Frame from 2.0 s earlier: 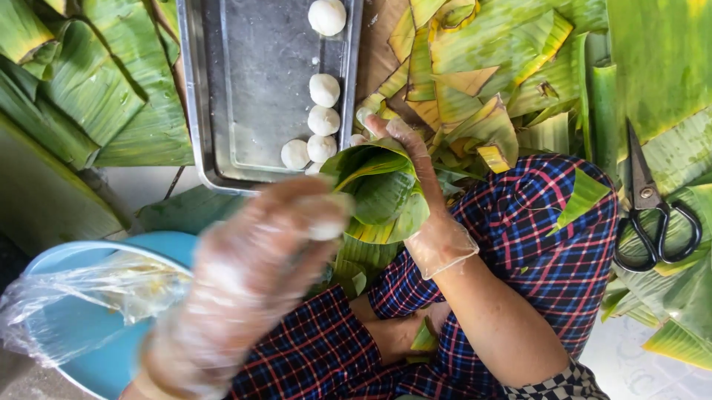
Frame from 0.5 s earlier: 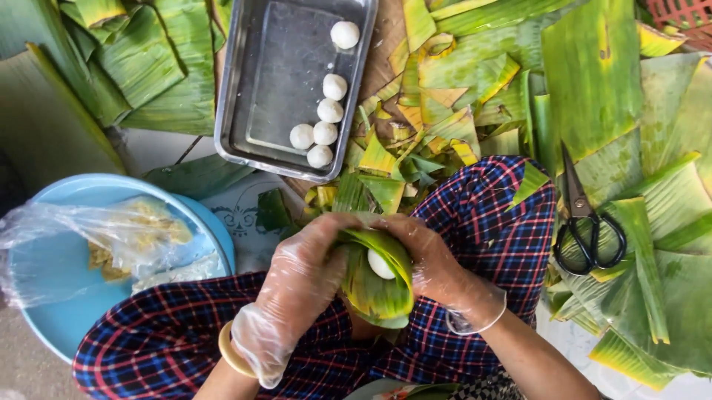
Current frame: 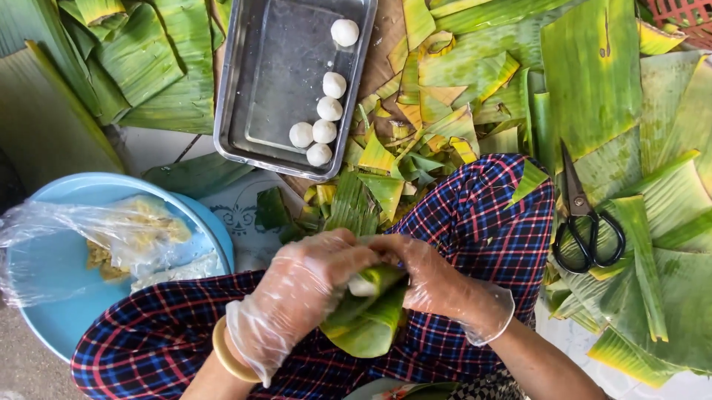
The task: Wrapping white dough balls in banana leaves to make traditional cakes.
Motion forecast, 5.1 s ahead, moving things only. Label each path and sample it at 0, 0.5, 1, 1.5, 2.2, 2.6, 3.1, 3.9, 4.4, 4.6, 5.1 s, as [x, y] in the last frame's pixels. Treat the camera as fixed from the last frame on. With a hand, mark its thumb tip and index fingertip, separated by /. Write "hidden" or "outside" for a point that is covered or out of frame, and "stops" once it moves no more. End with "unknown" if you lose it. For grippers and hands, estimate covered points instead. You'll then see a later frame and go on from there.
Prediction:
white dough ball: [362, 284] [399, 256] hidden hidden hidden hidden hidden hidden hidden hidden hidden
folded banana leaf wrapper: [367, 311] [398, 283] [390, 243] [396, 244] [419, 244] [416, 233] [401, 227] [368, 243] [385, 264] [374, 272] [381, 257]
left hand: [353, 271]/[372, 258] [389, 251]/[406, 212] [412, 267]/[408, 245] [390, 260]/[388, 244] [416, 262]/[415, 225] [400, 245]/[373, 197] [390, 239]/[372, 198] [361, 244]/[381, 209] [377, 264]/[386, 210] [363, 258]/[385, 206] [363, 241]/[393, 207]
right hand: [383, 295]/[365, 245] [376, 280]/[382, 245] [379, 251]/[406, 214] [399, 292]/[394, 227] [395, 264]/[405, 243] [395, 256]/[403, 231] [399, 252]/[405, 203] [379, 268]/[372, 252] [381, 264]/[376, 247] [370, 293]/[366, 255] [386, 251]/[393, 252]

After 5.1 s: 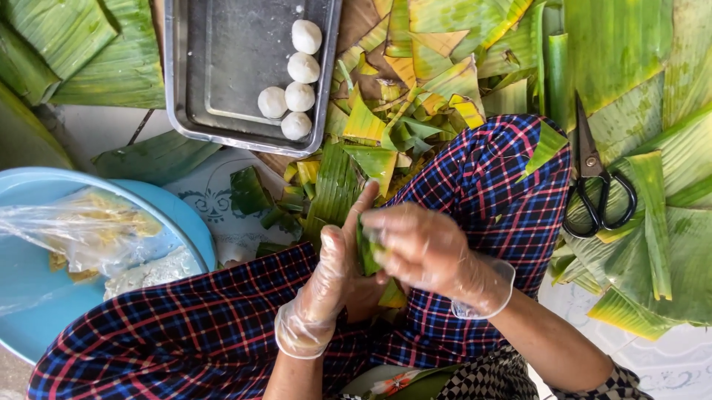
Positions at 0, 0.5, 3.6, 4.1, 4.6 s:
folded banana leaf wrapper: [368, 249] [386, 218] hidden hidden hidden
left hand: [346, 239]/[377, 188] [368, 250]/[400, 252] unknown
right hand: [373, 240]/[381, 242] [394, 202]/[405, 196] outside outside outside

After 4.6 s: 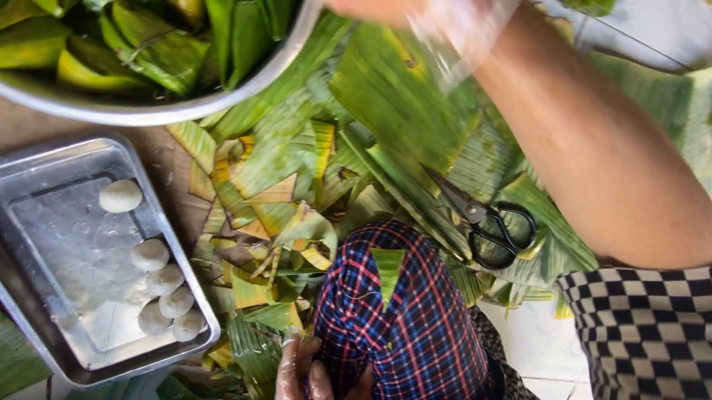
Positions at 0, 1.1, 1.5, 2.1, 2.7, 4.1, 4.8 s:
pale ribbed banana leaf sheet: hidden [596, 163] [675, 136] [434, 325] [416, 307] [390, 292] [379, 293]
green banana leaf sheet with brown mark: [400, 98] [400, 98] [400, 98] [400, 98] [462, 85] [427, 342] [425, 343]
long green leaf strip with yellow end: hidden [638, 154] [679, 123] [350, 149] stops
left hand: [335, 363]/[293, 338] [372, 385]/[369, 359] [342, 394]/[330, 364] [376, 386]/[332, 335] [396, 387]/[373, 352] outside/[380, 366] outside/[379, 371]
right hand: [366, 79]/outside [559, 172]/[581, 156] [598, 206]/[605, 207] [535, 343]/[522, 352] [532, 79]/[529, 75] [498, 321]/[508, 284] [474, 330]/[481, 318]

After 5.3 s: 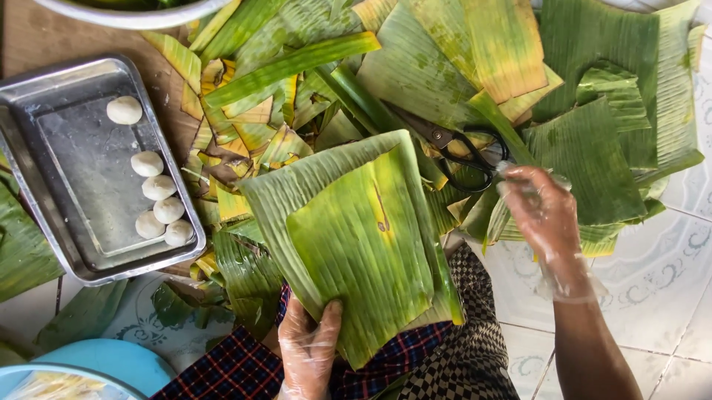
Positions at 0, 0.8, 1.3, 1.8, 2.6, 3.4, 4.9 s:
pale ribbed banana leaf sheet: [323, 200] [329, 206] [310, 202] [316, 197] [324, 195] [414, 309] [360, 391]
green banana leaf sheet with brown mark: [362, 253] [367, 258] [359, 250] [356, 265] [366, 249] [337, 282] [314, 280]
tapered green leaf strip: [503, 131] [503, 131] [555, 105] [562, 109] stops
thin pale leaf sliver: hidden [436, 210] [479, 188] [515, 168] stops
left hand: [337, 312]/[321, 281] [341, 316]/[324, 284] [335, 312]/[315, 280] [338, 312]/[320, 281] [341, 304]/[329, 268] [312, 293]/[311, 263] [292, 309]/[297, 303]
right hand: [499, 192]/[502, 178] [445, 233]/[443, 217] [511, 184]/[514, 160] [410, 242]/[415, 234] [416, 261]/[425, 213] [419, 266]/[389, 272] [376, 282]/[337, 282]

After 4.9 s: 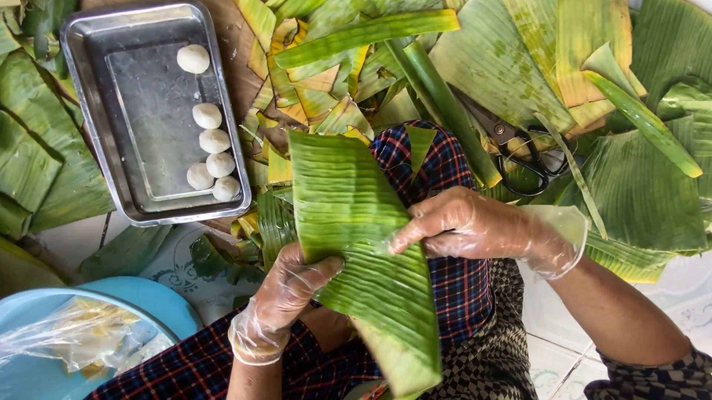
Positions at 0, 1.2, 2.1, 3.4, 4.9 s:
black scissors: [503, 133] [503, 133] [503, 133] [503, 133] [468, 245]
pale ribbed banana leaf sheet: [400, 356] [337, 223] [368, 200] [317, 285] [329, 227]
green banana leaf sheet with brown mark: [362, 244] [331, 218] [324, 236] [317, 285] [329, 227]
left hand: [336, 269]/[342, 264] [328, 250]/[326, 258] [303, 267]/[293, 248] [284, 268]/[275, 257] [326, 273]/[324, 248]
right hand: [426, 255]/[393, 247] [392, 223]/[400, 163] [342, 250]/[338, 228] [348, 274]/[319, 223] [507, 298]/[487, 249]

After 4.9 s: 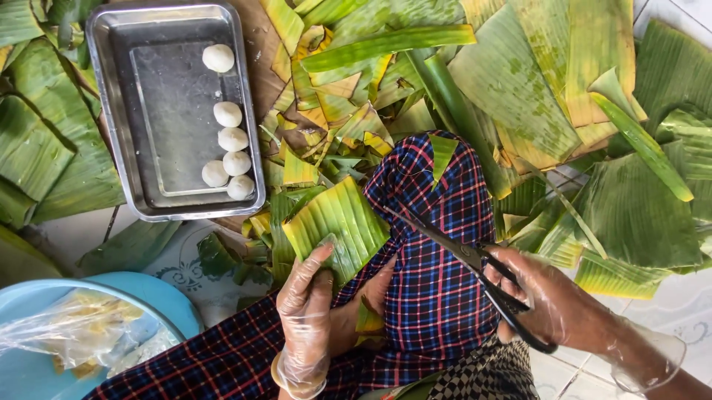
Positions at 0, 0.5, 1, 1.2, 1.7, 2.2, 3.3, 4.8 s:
black scissors: [469, 257] [465, 285] [471, 291] [465, 289] [513, 153] [500, 144] stops
pale ribbed banana leaf sheet: [336, 230] [361, 258] [388, 292] [403, 312] [334, 242] [316, 276] [318, 271] [308, 267]
green banana leaf sheet with brown mark: [336, 230] [361, 258] [388, 292] [403, 312] [334, 242] [316, 279] [319, 293] [306, 291]
left hand: [330, 276]/[331, 250] [345, 292]/[355, 281] [362, 319]/[381, 299] [365, 334]/[398, 311] [375, 282]/[335, 247] [321, 297]/[320, 295] [297, 314]/[253, 293] [268, 310]/[259, 305]
right hand: [506, 311]/[487, 262] [489, 349]/[480, 307] [491, 350]/[485, 310] [493, 353]/[472, 297] [533, 188]/[545, 157] [358, 279]/[331, 247] [325, 288]/[312, 260] [326, 288]/[314, 260]

